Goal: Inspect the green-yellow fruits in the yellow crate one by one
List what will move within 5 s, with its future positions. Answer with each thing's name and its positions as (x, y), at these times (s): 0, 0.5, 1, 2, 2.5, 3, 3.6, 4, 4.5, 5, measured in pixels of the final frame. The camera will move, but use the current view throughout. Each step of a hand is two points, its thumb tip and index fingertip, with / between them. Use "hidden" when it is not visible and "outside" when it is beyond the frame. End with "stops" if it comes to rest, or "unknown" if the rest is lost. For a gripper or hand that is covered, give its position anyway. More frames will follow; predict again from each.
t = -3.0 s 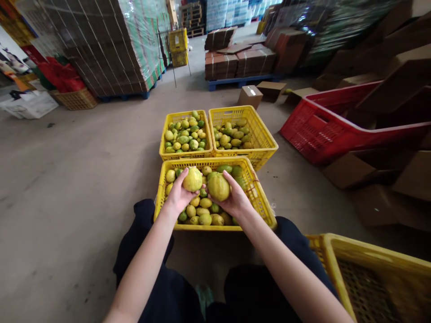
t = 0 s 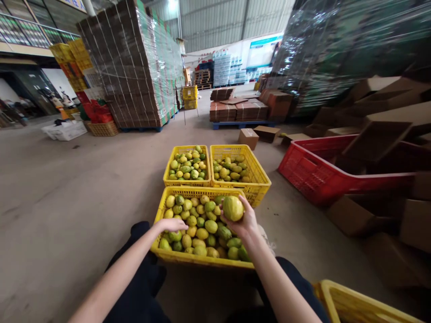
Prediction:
smooth pale yellow lemon: hidden hidden hidden (207, 222) (237, 207) (230, 220) (233, 222) (230, 222) (221, 212) (215, 220)
left hand: (188, 228)/(184, 233) (178, 233)/(175, 231) (182, 232)/(180, 230) (174, 220)/(172, 220) (180, 227)/(178, 225) (183, 243)/(185, 240) (178, 213)/(174, 208) (178, 212)/(177, 207) (186, 206)/(185, 203) (184, 198)/(194, 201)

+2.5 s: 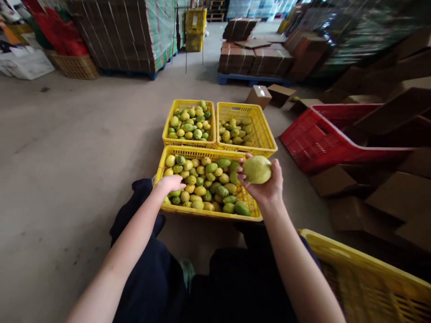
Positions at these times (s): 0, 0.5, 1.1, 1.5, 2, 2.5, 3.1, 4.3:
smooth pale yellow lemon: (257, 170) (242, 182) (247, 185) (244, 184) (233, 174) (230, 182) (235, 193) (217, 177)
elongated ridged green-yellow lemon: hidden hidden hidden hidden (197, 168) (199, 174) (207, 192) (195, 174)
left hand: (185, 186)/(182, 184) (186, 199)/(187, 196) (180, 172)/(176, 167) (180, 171)/(178, 167) (195, 166)/(192, 163) (195, 158)/(206, 162) (214, 174)/(219, 187) (190, 160)/(196, 164)
right hand: (267, 156)/(251, 154) (245, 169)/(241, 170) (249, 170)/(247, 173) (247, 169)/(246, 172) (243, 165)/(235, 165) (235, 168)/(227, 171) (238, 176)/(226, 183) (221, 169)/(212, 171)

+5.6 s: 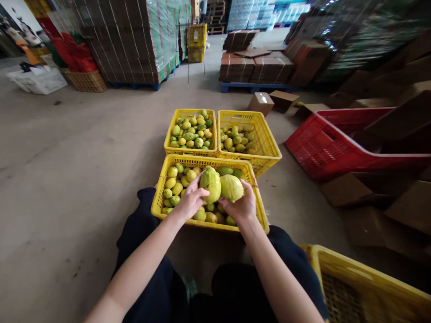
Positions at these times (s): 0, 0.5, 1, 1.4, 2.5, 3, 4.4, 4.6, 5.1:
smooth pale yellow lemon: (231, 188) (230, 188) (227, 187) (220, 190) (224, 188) (230, 188) (237, 196) (240, 199) (233, 195)
elongated ridged green-yellow lemon: (210, 185) (210, 184) (206, 185) (201, 193) (205, 185) (213, 186) (215, 194) (216, 198) (210, 193)
left hand: (211, 191)/(210, 167) (207, 178)/(209, 170) (204, 176)/(206, 173) (195, 183)/(199, 182) (201, 176)/(205, 174) (223, 199)/(214, 169) (228, 209)/(222, 182) (227, 214)/(225, 189) (217, 193)/(213, 182)
right hand: (237, 179)/(231, 176) (238, 179)/(230, 176) (232, 178)/(226, 178) (225, 181)/(219, 183) (229, 180)/(222, 180) (236, 181)/(227, 176) (245, 182)/(232, 182) (248, 187)/(233, 185) (243, 183)/(231, 183)

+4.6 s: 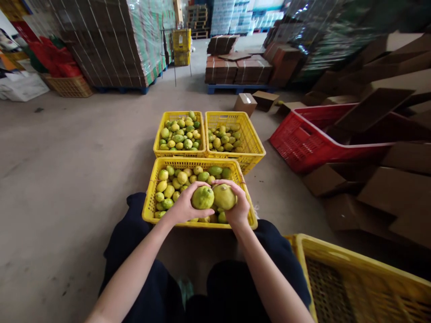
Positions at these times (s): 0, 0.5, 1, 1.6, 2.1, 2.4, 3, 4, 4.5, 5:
smooth pale yellow lemon: (224, 196) (219, 193) (209, 191) (208, 192) (212, 187) (203, 184) (185, 184) (188, 195) (187, 196) (185, 196)
elongated ridged green-yellow lemon: (203, 197) (197, 193) (183, 190) (186, 192) (188, 194) (195, 202) (196, 204) (207, 201) (205, 201) (203, 200)
left hand: (214, 212)/(211, 188) (203, 192)/(200, 182) (176, 175)/(184, 178) (179, 181)/(187, 181) (184, 177)/(188, 178) (191, 183)/(197, 177) (175, 172)/(184, 172) (182, 181)/(194, 188) (180, 182)/(186, 185) (176, 178)/(185, 183)
right hand: (231, 184)/(218, 184) (227, 181)/(216, 182) (213, 181)/(205, 183) (211, 184)/(205, 186) (210, 181)/(216, 176) (202, 187)/(203, 175) (185, 210)/(195, 189) (217, 192)/(200, 192) (213, 190)/(199, 193) (209, 182)/(203, 191)

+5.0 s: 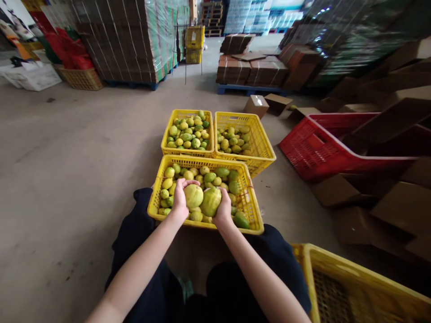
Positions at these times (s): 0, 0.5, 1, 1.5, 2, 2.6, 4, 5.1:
smooth pale yellow lemon: (193, 196) (198, 188) (195, 188) (196, 184) (191, 183) (196, 181) (192, 181) (176, 190)
elongated ridged green-yellow lemon: (211, 201) (214, 199) (217, 193) (225, 192) (217, 191) (220, 193) (218, 186) (212, 192)
left hand: (186, 177)/(194, 182) (194, 179)/(198, 179) (189, 181)/(197, 181) (192, 173)/(199, 174) (184, 175)/(195, 174) (188, 174)/(200, 175) (202, 190)/(187, 172) (171, 173)/(177, 172)
right hand: (219, 183)/(212, 191) (220, 189)/(215, 188) (222, 184)/(216, 183) (228, 179)/(220, 180) (222, 180)/(215, 179) (224, 182)/(216, 182) (208, 190)/(220, 177) (218, 182)/(212, 176)

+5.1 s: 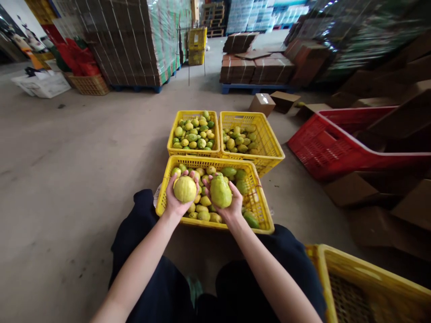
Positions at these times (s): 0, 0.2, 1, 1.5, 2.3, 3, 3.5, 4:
smooth pale yellow lemon: (185, 189) (188, 191) (188, 183) (188, 182) (193, 183) (196, 185) (197, 185) (197, 182)
left hand: (179, 173)/(185, 172) (182, 176)/(187, 173) (180, 178)/(188, 173) (180, 178)/(186, 172) (186, 177)/(196, 175) (188, 178)/(197, 175) (189, 178)/(198, 175) (192, 174)/(192, 172)

